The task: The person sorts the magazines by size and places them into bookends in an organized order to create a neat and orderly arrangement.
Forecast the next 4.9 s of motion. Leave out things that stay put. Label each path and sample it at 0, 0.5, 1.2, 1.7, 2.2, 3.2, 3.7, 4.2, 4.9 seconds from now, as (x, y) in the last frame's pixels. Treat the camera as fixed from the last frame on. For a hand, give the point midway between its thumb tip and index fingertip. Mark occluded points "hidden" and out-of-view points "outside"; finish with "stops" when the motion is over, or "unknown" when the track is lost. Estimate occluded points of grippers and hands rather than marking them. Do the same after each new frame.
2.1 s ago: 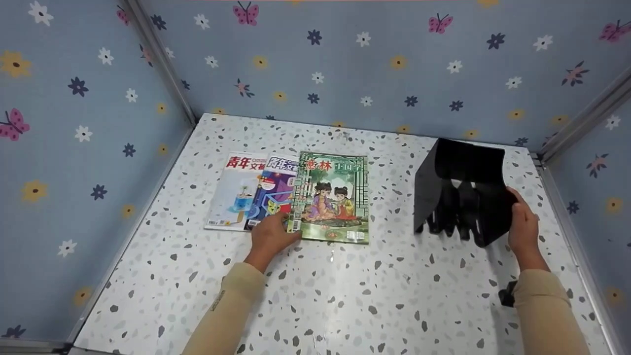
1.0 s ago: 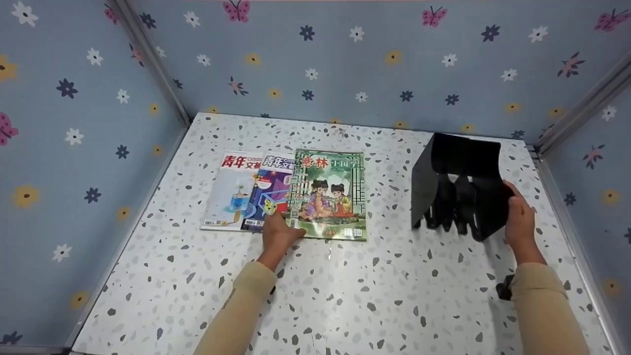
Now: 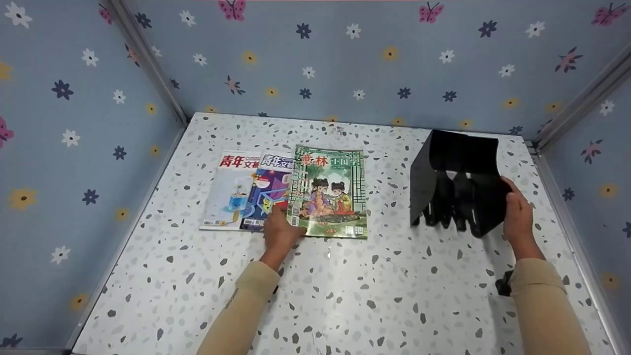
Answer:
left hand: (289, 214) (291, 210) (289, 198) (290, 193) (291, 192) (292, 187) (292, 183) stops

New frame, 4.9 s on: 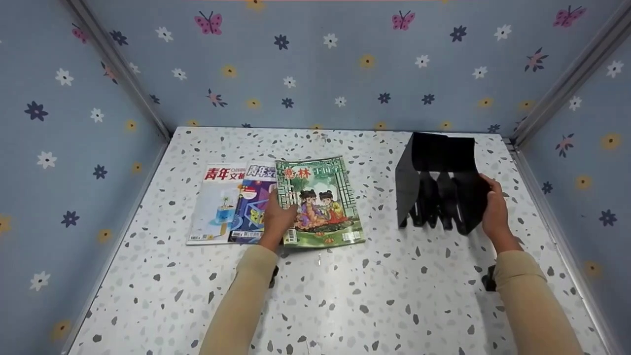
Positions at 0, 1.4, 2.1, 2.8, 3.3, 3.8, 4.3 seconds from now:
green illustrated magazine: (317, 201) (320, 201) (326, 199) (331, 195) (337, 189) (349, 182) (357, 172)
left hand: (279, 191) (285, 183) (293, 181) (300, 179) (308, 177) (323, 174) (333, 173)

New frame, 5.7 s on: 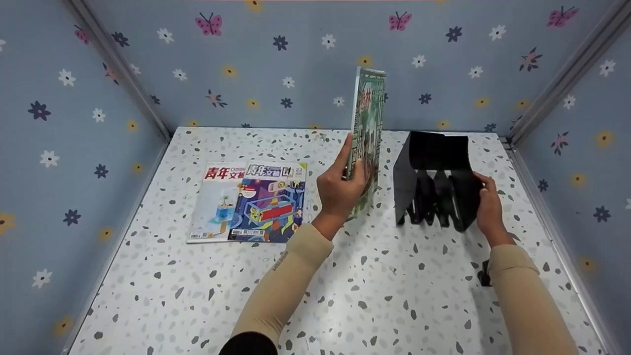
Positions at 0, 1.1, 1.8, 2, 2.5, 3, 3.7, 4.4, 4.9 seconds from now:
green illustrated magazine: (367, 141) (400, 112) (427, 112) (434, 119) (441, 124) (452, 127) (464, 139) (465, 154) (460, 163)
left hand: (347, 144) (378, 131) (406, 139) (412, 142) (419, 146) (434, 148) (452, 154) (449, 168) (447, 173)

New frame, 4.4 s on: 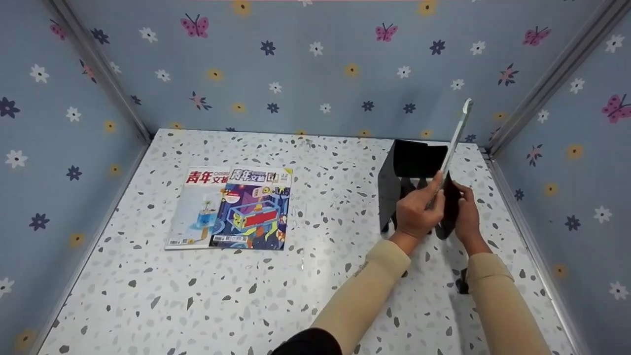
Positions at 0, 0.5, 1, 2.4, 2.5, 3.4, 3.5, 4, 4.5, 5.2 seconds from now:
green illustrated magazine: (448, 164) (443, 172) (443, 174) (429, 166) (432, 169) (436, 176) (434, 176) (427, 180) (441, 173) (430, 179)
left hand: (432, 177) (430, 182) (431, 181) (419, 182) (422, 187) (431, 194) (433, 190) (425, 185) (431, 192) (428, 195)

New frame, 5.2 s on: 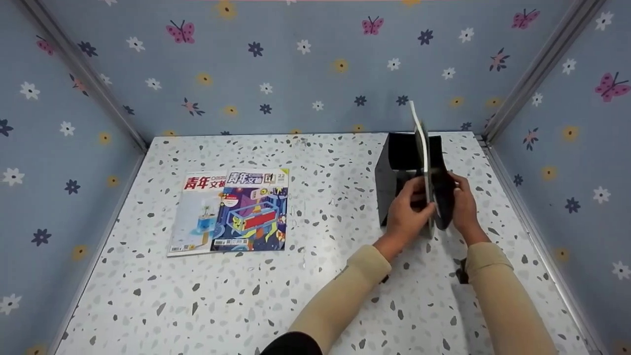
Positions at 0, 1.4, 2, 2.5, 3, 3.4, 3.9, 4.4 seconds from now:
left hand: (424, 186) (389, 189) (363, 187) (338, 188) (315, 193) (292, 200) (255, 212) (223, 217)

